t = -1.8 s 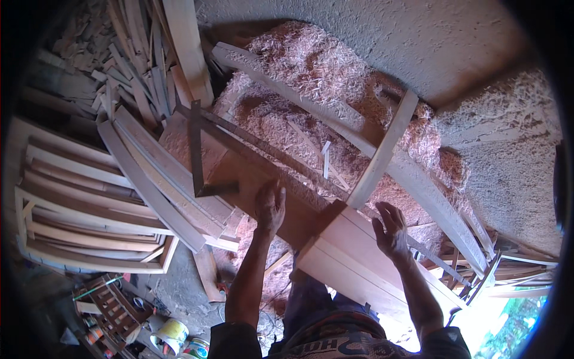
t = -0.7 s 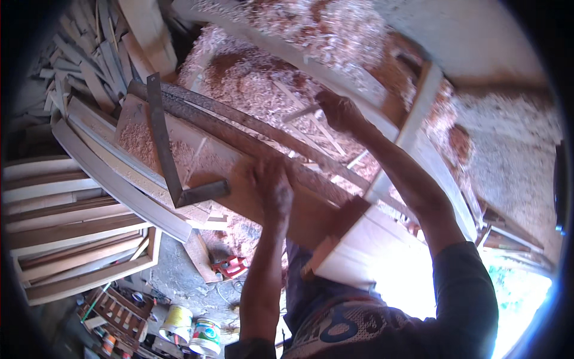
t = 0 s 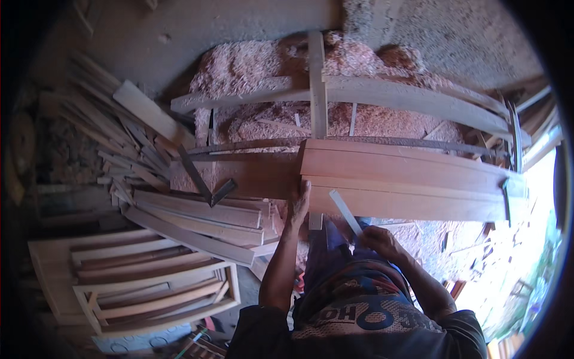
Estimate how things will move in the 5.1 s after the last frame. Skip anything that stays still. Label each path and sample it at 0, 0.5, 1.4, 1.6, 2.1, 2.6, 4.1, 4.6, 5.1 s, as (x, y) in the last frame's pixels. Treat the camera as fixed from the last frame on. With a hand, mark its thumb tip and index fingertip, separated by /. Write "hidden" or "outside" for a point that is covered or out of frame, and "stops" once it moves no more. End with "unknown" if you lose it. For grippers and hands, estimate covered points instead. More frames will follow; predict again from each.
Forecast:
thin wooden strip: (346, 213) (326, 243) (318, 233) (316, 231) (316, 219) (315, 228) (314, 248) (347, 250) (401, 168)
left hand: (308, 183)/(307, 182) (313, 180)/(309, 175) (308, 172)/(310, 168) (309, 172)/(311, 170) (302, 170)/(308, 171) (304, 172)/(307, 168) (309, 173)/(306, 166) (306, 168)/(305, 162) (302, 167)/(300, 170)
right hand: (361, 238)/(360, 239) (329, 259)/(332, 262) (316, 247)/(317, 253) (316, 247)/(316, 251) (315, 227)/(318, 229) (317, 228)/(321, 229) (325, 274)/(326, 274) (354, 273)/(355, 274) (417, 189)/(416, 189)

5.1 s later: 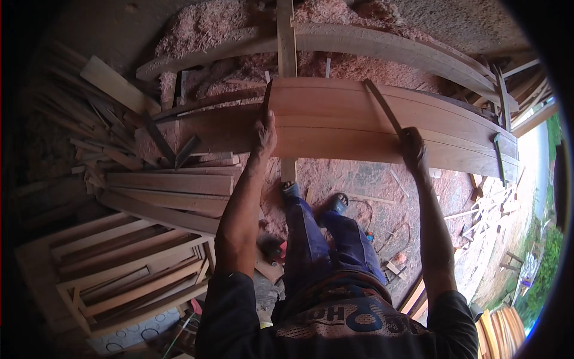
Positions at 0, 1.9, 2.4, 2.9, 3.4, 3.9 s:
thin wooden strip: (384, 108) hidden hidden (379, 153) stops
flat wooden shim strip: hidden hidden hidden (301, 164) (327, 182) (320, 183)
left hand: (272, 111)/(270, 118) (283, 136)/(281, 132) (286, 149)/(283, 147) (296, 170)/(298, 168) (318, 191)/(322, 184) (317, 196)/(315, 178)

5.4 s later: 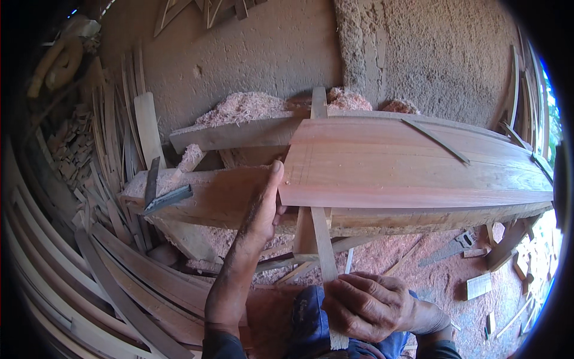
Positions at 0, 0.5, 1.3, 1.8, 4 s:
flat wooden shim strip: (327, 269) (322, 242) (308, 214) (303, 232) (303, 232)
left hand: (277, 163)/(288, 185) (280, 163)/(290, 170) (277, 164)/(287, 175) (313, 151)/(299, 139) (274, 213)/(275, 220)
right hand: (333, 309)/(331, 303) (326, 272)/(320, 259) (300, 267)/(288, 240) (331, 290)/(326, 253) (518, 228)/(518, 235)

